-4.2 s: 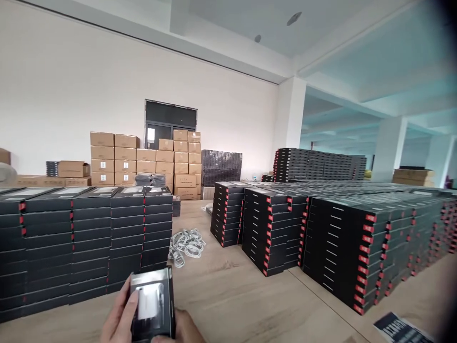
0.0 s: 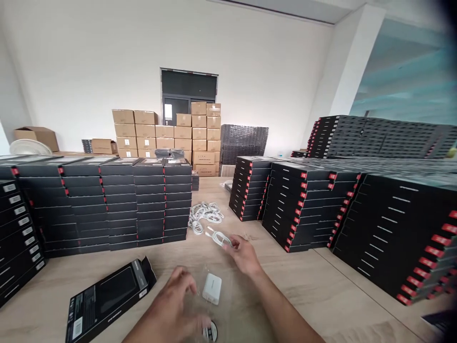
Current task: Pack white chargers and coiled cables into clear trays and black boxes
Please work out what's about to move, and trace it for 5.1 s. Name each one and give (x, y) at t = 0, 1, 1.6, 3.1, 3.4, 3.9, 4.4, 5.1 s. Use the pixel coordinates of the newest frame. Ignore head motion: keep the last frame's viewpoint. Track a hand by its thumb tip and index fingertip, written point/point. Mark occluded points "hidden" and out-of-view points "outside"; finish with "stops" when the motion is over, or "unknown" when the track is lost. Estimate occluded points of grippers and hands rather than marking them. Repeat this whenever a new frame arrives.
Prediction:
coiled white cable: (221, 239) (186, 271) (192, 271) (201, 273) (199, 268) (204, 275) (198, 265) (189, 263)
left hand: (201, 315)/(196, 298) (191, 272)/(197, 263) (186, 267)/(185, 261) (196, 275)/(201, 286) (191, 271)/(200, 280) (199, 281)/(205, 286) (199, 280)/(200, 282) (191, 264)/(192, 268)
right hand: (223, 245)/(225, 239) (202, 249)/(202, 256) (203, 248)/(207, 257) (212, 241)/(214, 254) (212, 240)/(214, 252) (214, 239)/(218, 250) (210, 241)/(207, 246) (213, 241)/(204, 244)

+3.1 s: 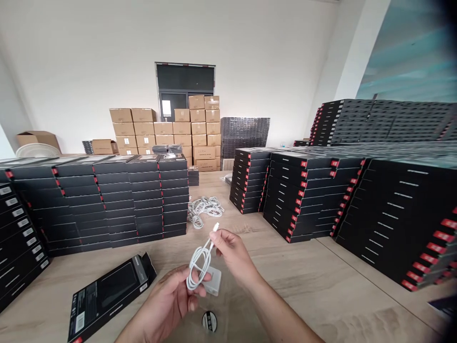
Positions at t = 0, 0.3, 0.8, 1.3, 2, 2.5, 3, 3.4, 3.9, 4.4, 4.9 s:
coiled white cable: (199, 266) (196, 261) (202, 267) (196, 258) (187, 256) (192, 271) (190, 265) (188, 262) (186, 261) (186, 255) (185, 258)
left hand: (194, 267)/(199, 278) (190, 264)/(198, 272) (196, 273)/(203, 278) (198, 272)/(199, 275) (189, 257)/(191, 261) (190, 263)/(190, 276) (191, 261)/(191, 275) (190, 258)/(193, 271) (189, 261)/(191, 272) (186, 255)/(190, 264) (191, 259)/(193, 263)
right hand: (210, 233)/(213, 246) (210, 233)/(213, 244) (211, 232)/(217, 242) (208, 234)/(206, 239) (210, 233)/(202, 237) (205, 272)/(200, 267) (197, 254)/(204, 253) (195, 249)/(200, 249) (190, 250)/(195, 252) (190, 254)/(190, 252) (190, 250)/(187, 263)

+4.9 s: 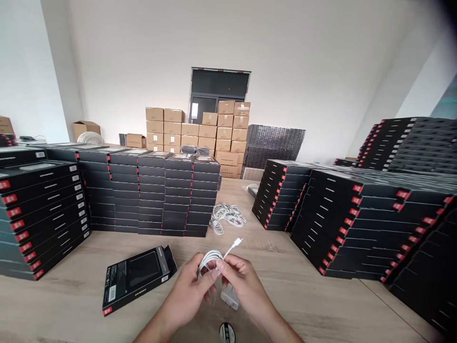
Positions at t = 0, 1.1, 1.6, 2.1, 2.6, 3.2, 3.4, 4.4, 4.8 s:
clear plastic tray with white charger: (228, 313) (228, 313) (228, 313) (228, 313) (228, 313) (229, 312) (228, 290) (211, 247) (209, 253)
coiled white cable: (211, 264) (208, 270) (210, 281) (209, 284) (216, 286) (244, 277) (245, 273) (219, 267) (216, 272)
left hand: (217, 267)/(217, 271) (211, 273)/(211, 277) (216, 276)/(217, 278) (219, 276)/(220, 281) (225, 279)/(226, 282) (214, 313)/(212, 305) (218, 290)/(217, 292) (211, 259)/(211, 249) (213, 263)/(212, 254)
right hand: (218, 257)/(212, 269) (223, 254)/(218, 251) (221, 272)/(212, 283) (215, 277)/(203, 278) (213, 269)/(208, 253) (245, 241)/(239, 249) (249, 244)/(248, 247) (233, 254)/(224, 240) (225, 261)/(220, 249)

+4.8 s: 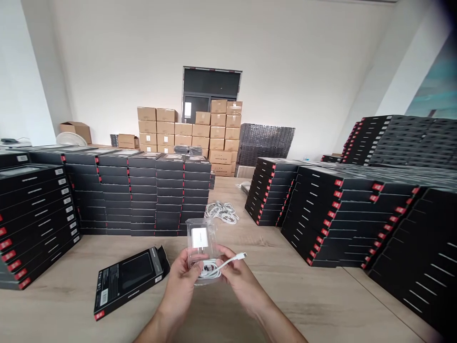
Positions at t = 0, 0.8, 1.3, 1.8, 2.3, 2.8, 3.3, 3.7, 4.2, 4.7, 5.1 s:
clear plastic tray with white charger: (202, 251) (196, 252) (193, 259) (203, 268) (204, 273) (200, 272) (194, 266) (186, 261) stops
coiled white cable: (208, 269) (203, 268) (201, 276) (209, 286) (209, 293) (206, 291) (201, 284) (192, 278) (193, 281) (191, 283) (191, 285)
left hand: (205, 260)/(204, 251) (203, 267)/(203, 243) (195, 262)/(194, 243) (209, 273)/(209, 246) (209, 279)/(211, 254) (205, 274)/(206, 251) (197, 272)/(196, 237) (191, 268)/(188, 241) (190, 267)/(191, 244) (184, 266)/(192, 254) (184, 265)/(195, 255)
right hand: (217, 258)/(213, 246) (214, 259)/(210, 243) (218, 252)/(215, 245) (218, 251)/(220, 248) (215, 257)/(205, 251) (209, 258)/(200, 253) (213, 260)/(201, 244) (203, 259)/(194, 239) (205, 256)/(195, 237) (203, 262)/(193, 246) (205, 264)/(195, 246)

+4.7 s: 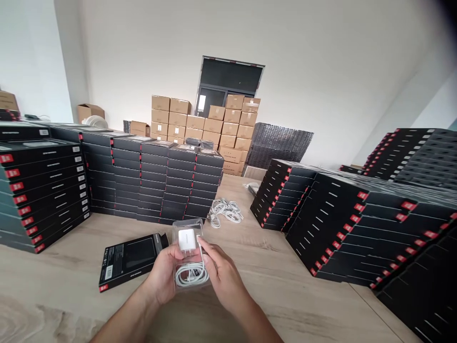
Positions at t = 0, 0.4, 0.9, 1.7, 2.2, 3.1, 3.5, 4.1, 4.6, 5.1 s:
black retail box with window: (132, 259) (132, 259) (132, 259) (132, 259) (132, 259) (132, 259) (132, 259) (132, 259) (142, 262) (168, 260)
clear plastic tray with white charger: (190, 253) (190, 256) (190, 254) (192, 255) (190, 252) (191, 251) (200, 270) (206, 282) (211, 256) (213, 238)
coiled white cable: (192, 274) (192, 276) (194, 272) (197, 272) (193, 271) (193, 270) (197, 292) (202, 306) (202, 265) (199, 240)
left hand: (186, 257)/(195, 246) (187, 256)/(199, 248) (191, 259)/(193, 236) (194, 263)/(196, 236) (189, 259)/(196, 236) (187, 259)/(195, 234) (200, 273)/(212, 251) (192, 262)/(190, 236) (158, 271)/(171, 241) (180, 267)/(192, 226)
right hand: (205, 256)/(197, 239) (207, 258)/(199, 239) (207, 259)/(198, 234) (209, 252)/(205, 228) (212, 253)/(211, 232) (203, 270)/(200, 250) (216, 253)/(213, 237) (224, 251)/(219, 239) (236, 246)/(234, 235) (239, 245)/(242, 232)

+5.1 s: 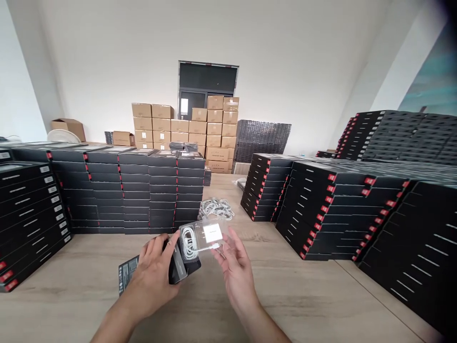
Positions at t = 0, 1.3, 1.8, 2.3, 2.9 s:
black retail box with window: (157, 270) (198, 263) (197, 268) (198, 271) (208, 260)
clear plastic tray with white charger: (202, 238) (200, 264) (198, 269) (200, 274) (211, 251)
left hand: (173, 274)/(180, 230) (189, 257)/(183, 234) (183, 255)/(185, 244) (183, 256)/(191, 253) (196, 275)/(190, 232)
right hand: (227, 241)/(230, 227) (226, 241)/(225, 233) (218, 254)/(217, 242) (218, 254)/(211, 254) (233, 236)/(230, 230)

